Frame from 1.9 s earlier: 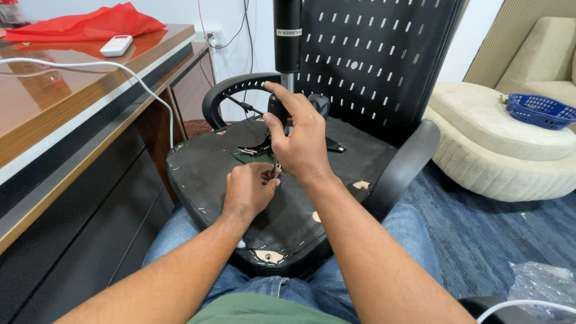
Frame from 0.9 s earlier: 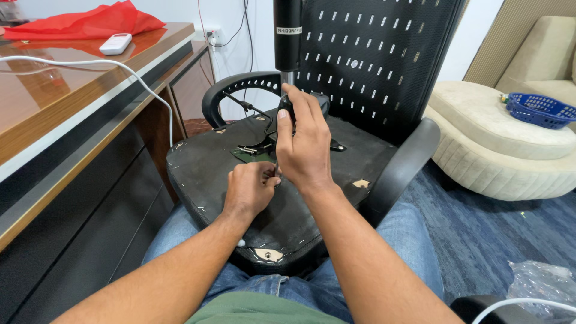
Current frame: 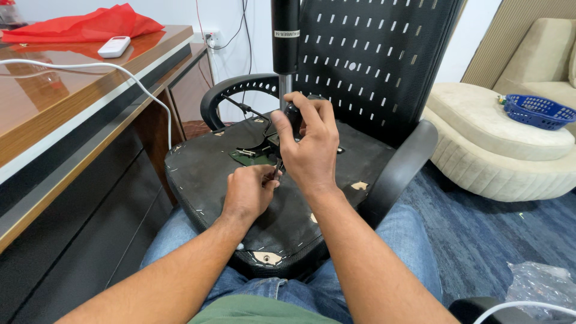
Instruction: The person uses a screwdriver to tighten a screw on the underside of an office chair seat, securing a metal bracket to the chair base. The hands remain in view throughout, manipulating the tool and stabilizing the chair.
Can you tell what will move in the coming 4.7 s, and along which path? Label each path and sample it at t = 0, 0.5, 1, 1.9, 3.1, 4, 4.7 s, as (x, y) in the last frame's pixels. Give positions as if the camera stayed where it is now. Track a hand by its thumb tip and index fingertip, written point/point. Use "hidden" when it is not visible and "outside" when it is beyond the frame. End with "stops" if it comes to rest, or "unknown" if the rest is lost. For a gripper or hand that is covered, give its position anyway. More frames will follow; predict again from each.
black-handled screwdriver: (292, 120) (291, 121) (292, 122) (296, 123) (287, 119) (291, 117) (281, 130)
right hand: (275, 115)/(286, 98) (275, 120)/(279, 93) (279, 115)/(284, 96) (272, 121)/(289, 100) (264, 113)/(278, 100) (272, 108)/(282, 97) (274, 114)/(273, 92)

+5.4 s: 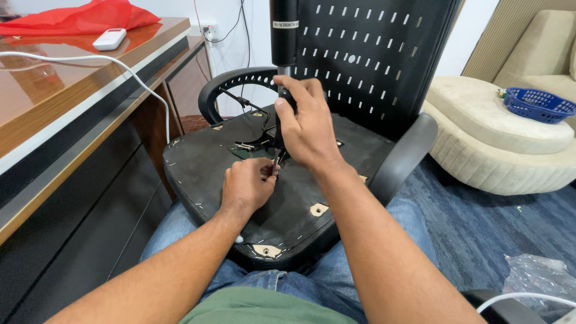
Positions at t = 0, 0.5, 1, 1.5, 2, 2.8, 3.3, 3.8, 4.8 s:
black-handled screwdriver: (279, 126) (282, 111) (289, 114) (279, 121) (280, 107) (290, 112) (283, 126) stops
right hand: (278, 97)/(275, 73) (262, 116)/(268, 89) (262, 111)/(283, 97) (285, 109)/(288, 76) (275, 113)/(273, 79) (267, 108)/(281, 90) (283, 111)/(280, 79) (270, 107)/(281, 84) (273, 106)/(283, 82)

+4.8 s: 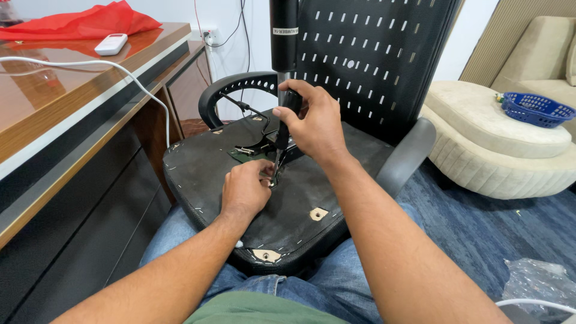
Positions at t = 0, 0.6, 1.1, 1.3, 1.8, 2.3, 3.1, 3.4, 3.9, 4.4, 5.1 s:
right hand: (273, 111)/(283, 88) (277, 104)/(286, 88) (287, 116)/(276, 95) (281, 117)/(275, 99) (272, 107)/(287, 93) (301, 101)/(302, 79) (270, 104)/(287, 94) (287, 101)/(289, 81) (282, 104)/(292, 91) (301, 96)/(306, 81) (278, 103)/(295, 91)

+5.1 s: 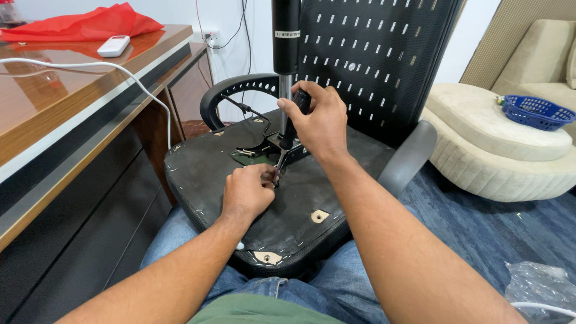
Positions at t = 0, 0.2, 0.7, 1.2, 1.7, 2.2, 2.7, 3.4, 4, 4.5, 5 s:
black-handled screwdriver: (290, 130) (285, 131) (283, 132) (303, 133) (292, 129) (288, 131) (296, 122) (294, 134) (300, 126) (293, 132) (295, 132)
right hand: (280, 105)/(296, 93) (284, 100)/(286, 78) (271, 112)/(282, 91) (312, 106)/(322, 89) (284, 112)/(294, 89) (295, 106)/(297, 78) (285, 111)/(295, 94) (298, 114)/(303, 86) (284, 114)/(299, 95) (296, 119)/(299, 90) (285, 112)/(302, 98)

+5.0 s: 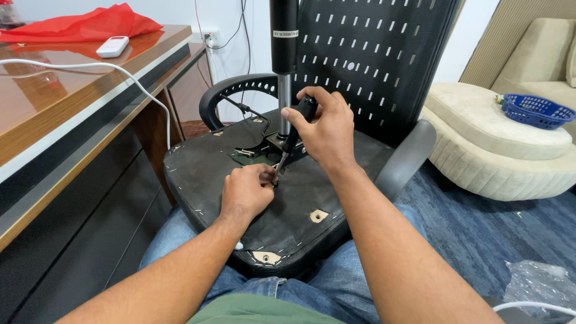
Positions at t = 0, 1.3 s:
right hand: (284, 112)/(301, 98) (316, 102)/(316, 91)

